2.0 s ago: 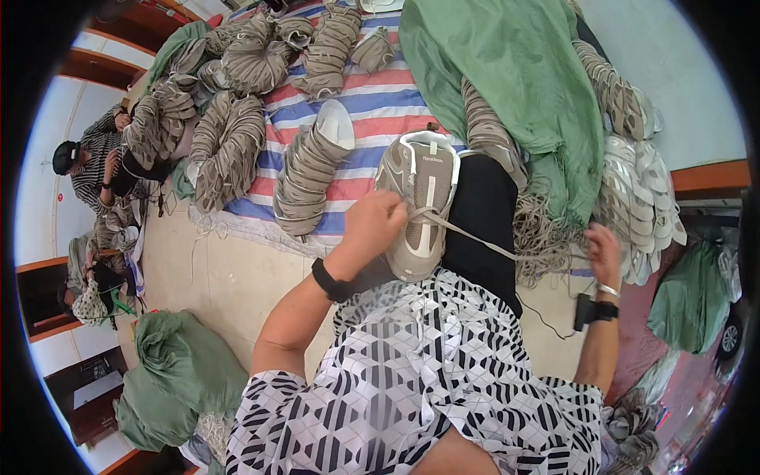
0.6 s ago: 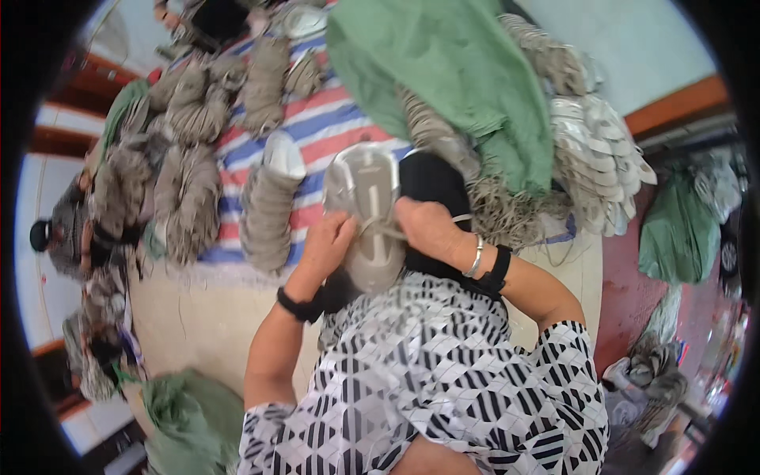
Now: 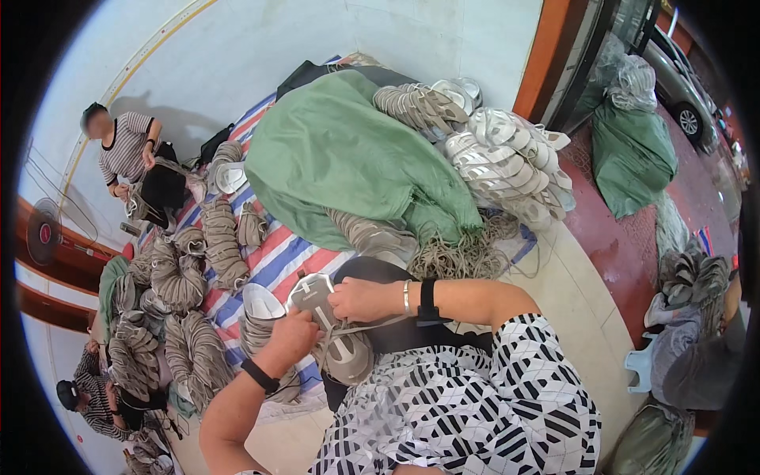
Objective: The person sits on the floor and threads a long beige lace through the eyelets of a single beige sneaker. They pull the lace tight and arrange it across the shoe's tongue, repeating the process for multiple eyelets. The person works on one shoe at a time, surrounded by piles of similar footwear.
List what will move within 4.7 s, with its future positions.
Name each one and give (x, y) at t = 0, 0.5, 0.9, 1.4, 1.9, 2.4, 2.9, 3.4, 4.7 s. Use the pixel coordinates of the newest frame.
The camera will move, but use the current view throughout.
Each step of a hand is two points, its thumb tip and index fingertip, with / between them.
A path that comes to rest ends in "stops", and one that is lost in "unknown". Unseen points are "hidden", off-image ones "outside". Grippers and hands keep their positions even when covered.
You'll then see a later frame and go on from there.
long beige shoelace: (344, 330) (349, 332) (345, 337) (325, 328) (335, 324) (339, 322) (339, 322) (353, 316) (326, 331)
left hand: (320, 339)/(313, 334) (340, 319)/(338, 317) (339, 314)/(336, 313) (251, 313)/(257, 315) (176, 383)/(173, 375) (320, 313)/(330, 305) (319, 324)/(317, 318) (334, 326)/(329, 319) (322, 344)/(315, 345)
right hand: (349, 320)/(349, 318) (354, 318)/(356, 315) (355, 320)/(354, 314) (337, 305)/(339, 314) (475, 182)/(468, 181) (356, 328)/(355, 324) (371, 351)/(369, 350) (389, 356)/(385, 353) (332, 328)/(343, 323)

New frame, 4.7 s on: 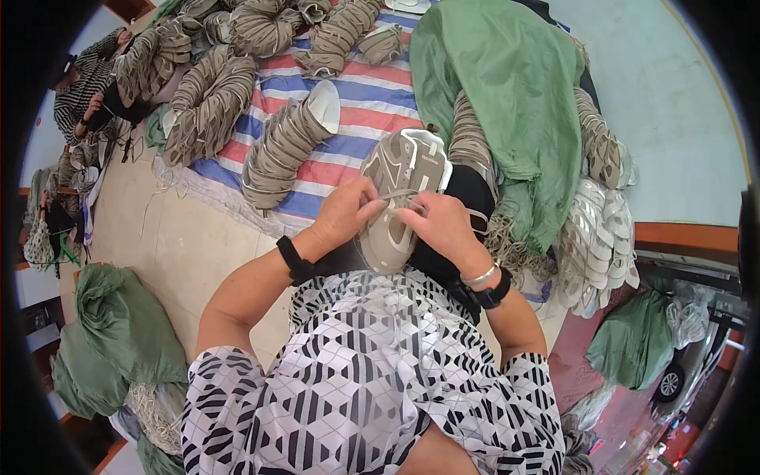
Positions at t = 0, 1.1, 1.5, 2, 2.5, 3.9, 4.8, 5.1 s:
long beige shoelace: (398, 198) (403, 202) (405, 201) (405, 202) (405, 202) (411, 198) (411, 196) (416, 203)
left hand: (378, 203)/(369, 197) (293, 161)/(297, 154) (381, 173)/(382, 170) (382, 186)/(379, 200) (389, 188)/(383, 193) (427, 157)/(431, 160) (331, 151)/(335, 149) (392, 207)/(385, 194)
right hand: (411, 205)/(421, 209) (501, 239)/(496, 242) (445, 203)/(444, 204) (441, 207)/(444, 210) (434, 210)/(432, 213) (459, 164)/(447, 184) (558, 204)/(552, 204) (449, 185)/(446, 198)

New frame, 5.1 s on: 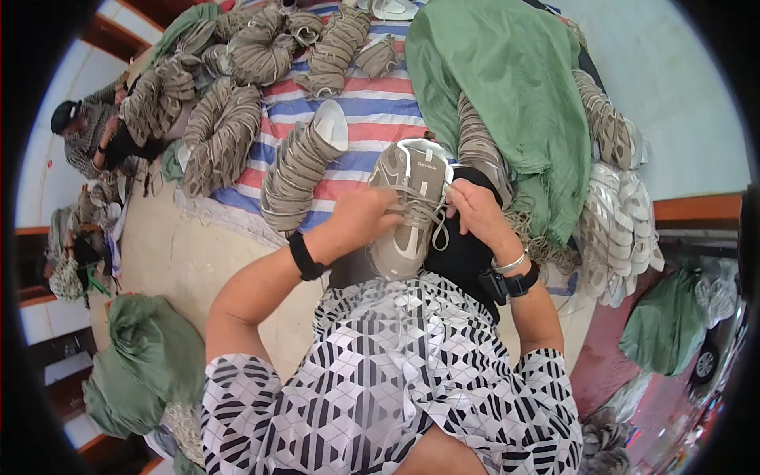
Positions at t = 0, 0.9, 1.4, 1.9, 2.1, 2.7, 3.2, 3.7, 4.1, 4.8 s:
long beige shoelace: (422, 211) (423, 204) (424, 205) (428, 202) (428, 203) (408, 202) (419, 186) (399, 197) (406, 201) (414, 209)
left hand: (398, 218)/(391, 206) (372, 180)/(376, 186) (392, 209)/(398, 200) (405, 187)/(410, 179) (396, 199)/(400, 183) (365, 178)/(365, 176) (367, 152)/(369, 144) (270, 132)/(273, 125) (251, 152)/(256, 154) (388, 196)/(385, 205)
right hand: (452, 190)/(452, 202) (499, 196)/(493, 195) (500, 197)/(493, 195) (506, 194)/(501, 192) (528, 206)/(525, 203) (432, 218)/(431, 214) (463, 221)/(463, 227) (459, 218)/(460, 220) (486, 223)/(485, 231) (445, 205)/(451, 210)

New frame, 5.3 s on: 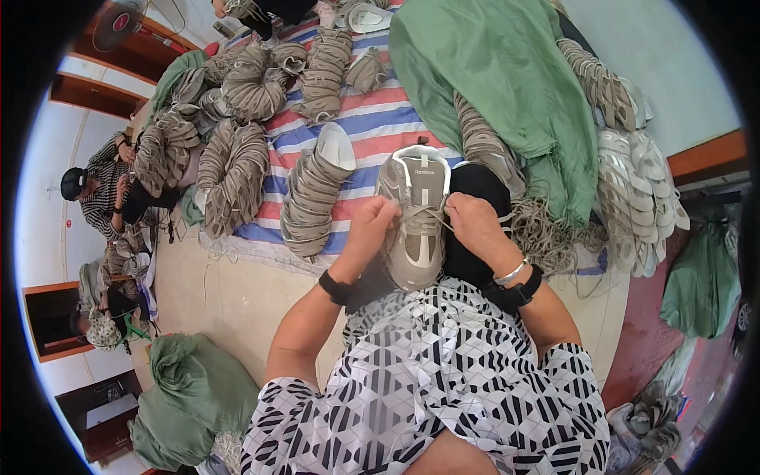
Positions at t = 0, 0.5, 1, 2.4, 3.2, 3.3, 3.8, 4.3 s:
long beige shoelace: (420, 216) (422, 218) (419, 223) (433, 213) (446, 213) (445, 212) (459, 213) (417, 215)
left hand: (397, 203)/(399, 217) (403, 200)/(401, 191) (408, 208)/(400, 203) (407, 191)/(404, 187) (425, 195)/(432, 186) (425, 197)/(432, 190) (457, 223)/(460, 220) (385, 193)/(393, 184)
right hand: (450, 208)/(454, 209) (454, 206)/(447, 200) (446, 204)/(445, 200) (478, 173)/(474, 175) (472, 177)/(467, 173) (465, 177)/(460, 176) (437, 170)/(437, 170) (441, 193)/(446, 189)

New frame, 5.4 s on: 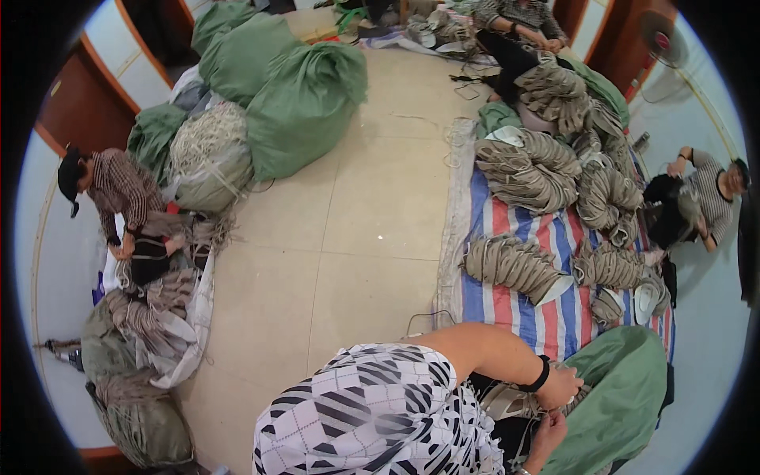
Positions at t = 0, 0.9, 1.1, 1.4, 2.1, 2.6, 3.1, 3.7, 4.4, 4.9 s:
long beige shoelace: (549, 410) (529, 410) (532, 418) (531, 412) (540, 408) (551, 415) (541, 406) stops
left hand: (547, 408)/(553, 400) (543, 411)/(546, 401) (546, 411)/(546, 399) (542, 405)/(543, 395) (564, 396)/(557, 393) (614, 290)/(617, 297) (589, 271)/(593, 273) (568, 380)/(556, 378) (551, 387)/(557, 379) (551, 385)/(552, 382)
right hand: (546, 417)/(548, 420) (537, 427)/(537, 419) (547, 435)/(542, 429) (532, 424)/(526, 425) (541, 426)/(536, 428) (565, 460)/(561, 458) outside (536, 423)/(533, 423) (519, 457)/(515, 457) (533, 418)/(534, 418)

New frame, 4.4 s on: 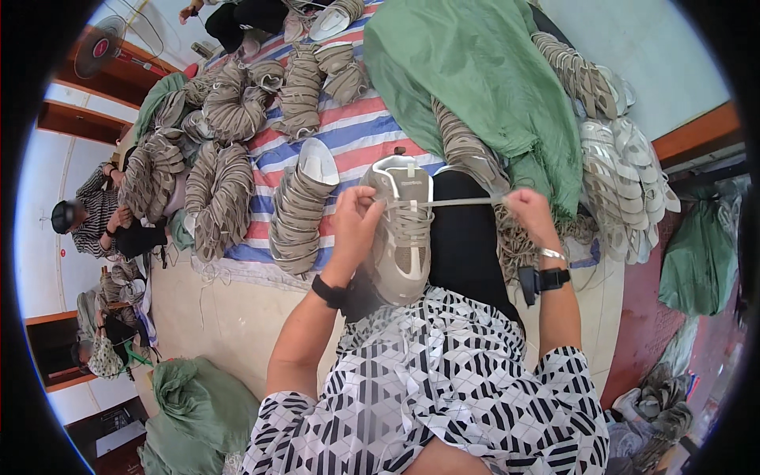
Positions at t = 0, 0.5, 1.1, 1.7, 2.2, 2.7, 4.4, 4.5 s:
long beige shoelace: (414, 211) (399, 220) (403, 215) (398, 218) (399, 221) (400, 220) (431, 213) (423, 216)
left hand: (380, 201)/(369, 194) (373, 208)/(369, 205) (332, 193)/(334, 187) (352, 200)/(356, 193) (366, 213)/(371, 220) (376, 208)/(371, 214) (388, 202)/(393, 191) (374, 206)/(381, 195)
right hand: (497, 205)/(499, 209) (417, 225)/(420, 221) (459, 218)/(462, 220) (442, 196)/(442, 198) (427, 206)/(431, 206) (429, 204)/(426, 199) (607, 115)/(595, 86) (557, 124)/(547, 103)

